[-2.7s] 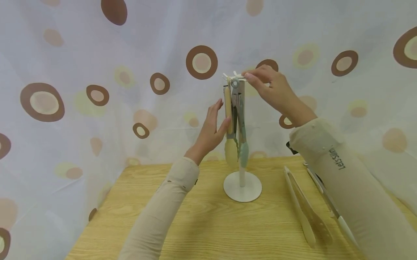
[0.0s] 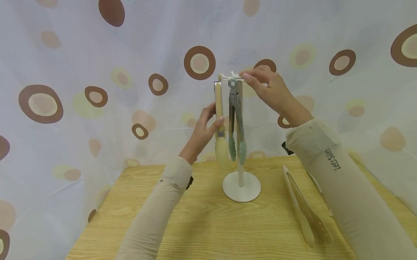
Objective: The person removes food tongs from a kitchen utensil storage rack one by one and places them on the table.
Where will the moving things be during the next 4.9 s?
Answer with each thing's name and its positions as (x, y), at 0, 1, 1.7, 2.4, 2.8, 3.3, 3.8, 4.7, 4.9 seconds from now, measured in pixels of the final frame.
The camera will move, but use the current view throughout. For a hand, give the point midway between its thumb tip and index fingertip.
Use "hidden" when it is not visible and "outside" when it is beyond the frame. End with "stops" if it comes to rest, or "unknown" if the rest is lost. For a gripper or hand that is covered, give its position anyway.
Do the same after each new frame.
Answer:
yellow-tipped metal tongs: (220, 124) (209, 127) (197, 141) (180, 152) (171, 160) (166, 169) (166, 181) (169, 189) (169, 190)
left hand: (224, 110) (214, 116) (202, 129) (184, 143) (176, 150) (170, 161) (169, 169) (175, 181) (176, 181)

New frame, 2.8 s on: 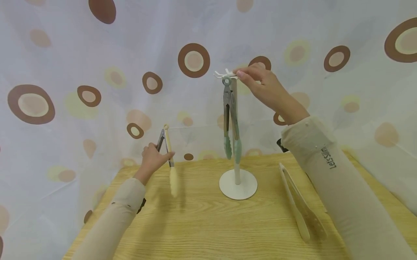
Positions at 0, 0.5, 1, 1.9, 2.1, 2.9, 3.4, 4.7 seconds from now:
yellow-tipped metal tongs: (167, 159) (162, 168) (162, 180) (165, 188) (166, 189) (169, 192) stops
left hand: (172, 149) (166, 160) (166, 168) (172, 180) (172, 180) (175, 183) (176, 186) unknown

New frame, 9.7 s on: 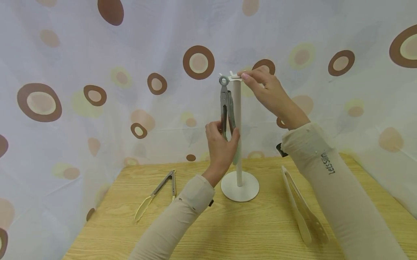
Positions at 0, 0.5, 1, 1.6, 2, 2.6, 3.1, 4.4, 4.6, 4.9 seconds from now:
green-tipped metal tongs: (229, 122) (221, 125) (214, 130) (207, 139) (205, 148) (204, 162) (204, 172) (204, 189) stops
left hand: (235, 126) (229, 129) (221, 134) (215, 142) (212, 149) (210, 160) (211, 168) (212, 185) stops

